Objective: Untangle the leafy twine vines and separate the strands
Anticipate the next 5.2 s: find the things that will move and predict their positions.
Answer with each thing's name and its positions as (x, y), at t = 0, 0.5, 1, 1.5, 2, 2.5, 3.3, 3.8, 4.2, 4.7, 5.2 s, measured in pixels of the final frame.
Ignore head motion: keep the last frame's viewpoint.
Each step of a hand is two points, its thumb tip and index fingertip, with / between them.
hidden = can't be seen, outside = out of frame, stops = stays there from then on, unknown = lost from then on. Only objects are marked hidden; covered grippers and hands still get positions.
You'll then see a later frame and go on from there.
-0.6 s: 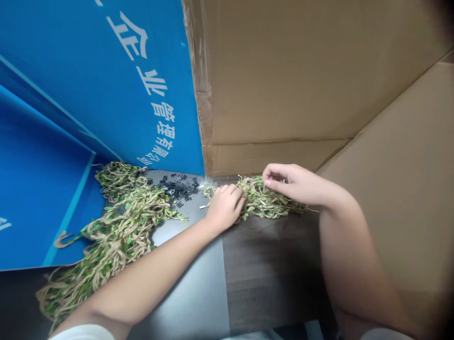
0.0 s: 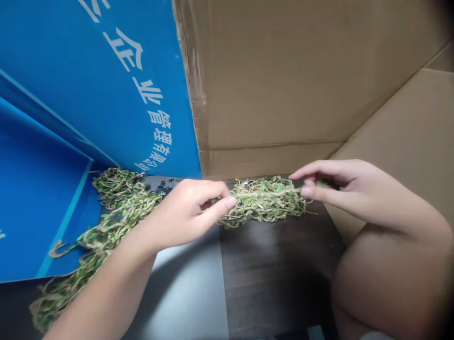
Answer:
leafy twine vine: (270, 193) (276, 204) (237, 237) (234, 236) (230, 239) stops
left hand: (233, 201)/(223, 212) (198, 209)/(189, 219) (229, 228)/(215, 241) (224, 239)/(218, 239) (225, 243)/(227, 243) (223, 238)/(223, 242) (225, 237)/(222, 242) (226, 239)/(224, 243) (225, 236)/(223, 242) stops
right hand: (297, 189)/(290, 182) (336, 183)/(329, 182) (230, 263)/(222, 228) (233, 238)/(239, 248) (230, 245)/(242, 257) (234, 238)/(229, 239) (232, 239)/(231, 236) (233, 239)/(232, 241) (236, 238)/(236, 243) (232, 237)/(230, 238) (237, 237)/(235, 242)

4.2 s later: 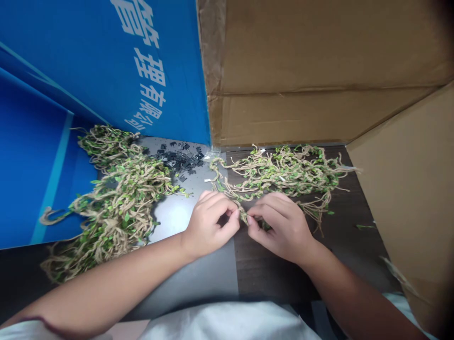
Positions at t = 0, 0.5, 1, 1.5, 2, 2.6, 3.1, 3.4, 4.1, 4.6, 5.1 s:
leafy twine vine: (243, 215) (241, 214) (244, 214) (241, 210) (244, 211) (241, 208) (243, 211) (254, 224) (239, 215) (248, 203) (236, 210)
left hand: (237, 211)/(235, 217) (236, 211)/(234, 218) (236, 210)/(233, 217) (234, 208)/(232, 215) (232, 207)/(231, 214) (234, 208)/(231, 216) (231, 205)/(230, 212) (235, 211)/(233, 217) (230, 216)/(231, 216) (233, 205)/(239, 201) (207, 211)/(207, 209)
right hand: (250, 215)/(251, 221) (246, 213)/(244, 215) (252, 214)/(250, 220) (246, 212)/(243, 213) (250, 215)/(249, 219) (249, 211)/(245, 212) (246, 219)/(259, 229) (277, 213)/(267, 223) (247, 248)/(227, 207) (258, 210)/(254, 210) (265, 217)/(265, 221)

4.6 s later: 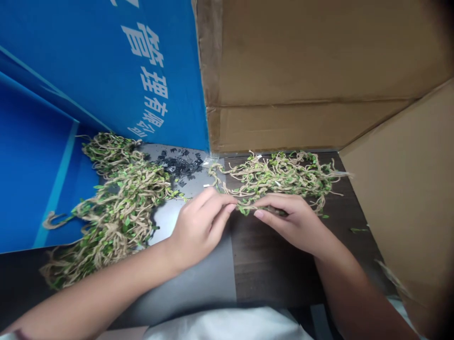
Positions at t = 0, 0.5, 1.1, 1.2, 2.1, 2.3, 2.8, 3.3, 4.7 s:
leafy twine vine: (245, 207) (233, 213) (229, 225) (229, 225) (218, 218) (218, 220) (235, 226) (239, 224) (239, 221)
left hand: (230, 209)/(237, 205) (206, 214)/(206, 212) (197, 229)/(197, 236) (196, 227)/(190, 239) (181, 225)/(161, 236) (179, 221)/(154, 231) (243, 227)/(233, 226) (238, 228)/(237, 225) (235, 220)/(234, 223)
right hand: (254, 213)/(251, 214) (261, 220)/(261, 224) (261, 231)/(263, 235) (263, 230)/(264, 236) (257, 231)/(249, 225) (256, 230)/(253, 241) (246, 231)/(252, 252) (242, 223)/(249, 246) (245, 222)/(243, 229)

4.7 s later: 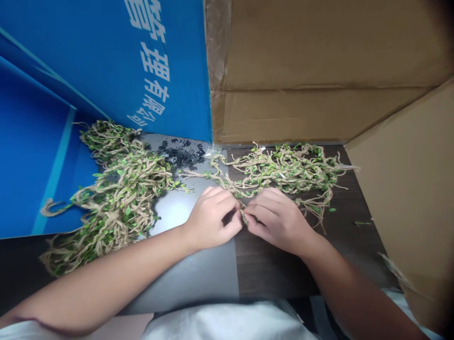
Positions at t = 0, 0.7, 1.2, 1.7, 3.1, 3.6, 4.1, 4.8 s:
right hand: (248, 213)/(246, 220) (244, 213)/(244, 216) (246, 212)/(247, 217) (246, 220)/(244, 219) (244, 213)/(240, 211) (250, 207)/(248, 211) (246, 209)/(244, 211) (251, 207)/(249, 212)

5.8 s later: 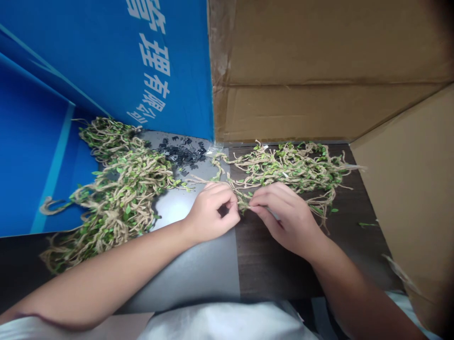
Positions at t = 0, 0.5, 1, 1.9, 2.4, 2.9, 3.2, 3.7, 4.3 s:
leafy twine vine: (243, 204) (249, 211) (250, 204) (247, 210) (255, 209) (222, 209) (227, 190) (235, 212) (241, 208)
left hand: (232, 205)/(233, 212) (233, 207)/(233, 212) (232, 207)/(231, 213) (239, 217)/(234, 218) (243, 211)/(239, 210) unknown
right hand: (255, 206)/(251, 210) (265, 213)/(257, 198) (293, 219)/(269, 199) (257, 212)/(253, 188) (263, 219)/(259, 214) (266, 221)/(256, 218) (259, 218)/(259, 218) (253, 217)/(257, 228) (252, 215)/(245, 213)

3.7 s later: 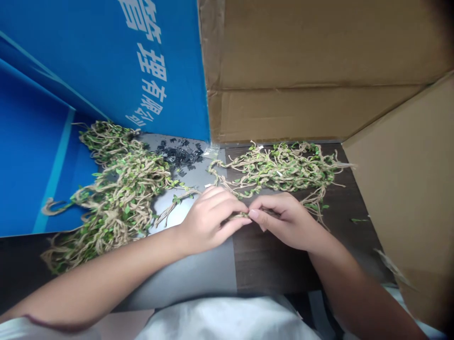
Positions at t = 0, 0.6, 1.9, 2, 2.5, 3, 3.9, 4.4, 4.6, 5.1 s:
leafy twine vine: (231, 210) (236, 206) (239, 204) (239, 205) (241, 206) (239, 210) (237, 213) (238, 215) (239, 212) (237, 204)
left hand: (250, 221)/(247, 213) (237, 205)/(236, 211) (237, 207)/(236, 211) (237, 207)/(236, 211) (238, 208)/(238, 208) (235, 211)/(236, 212) (236, 210)/(232, 219) (232, 216)/(233, 221) (233, 212)/(233, 216) (232, 205)/(230, 211)
right hand: (247, 213)/(251, 225) (247, 212)/(240, 211) (246, 207)/(242, 210) (246, 207)/(244, 211) (247, 206)/(247, 212) (246, 210)/(245, 216) (243, 219)/(240, 220) (242, 218)/(240, 220) (244, 215)/(242, 217) (245, 210)/(239, 209)

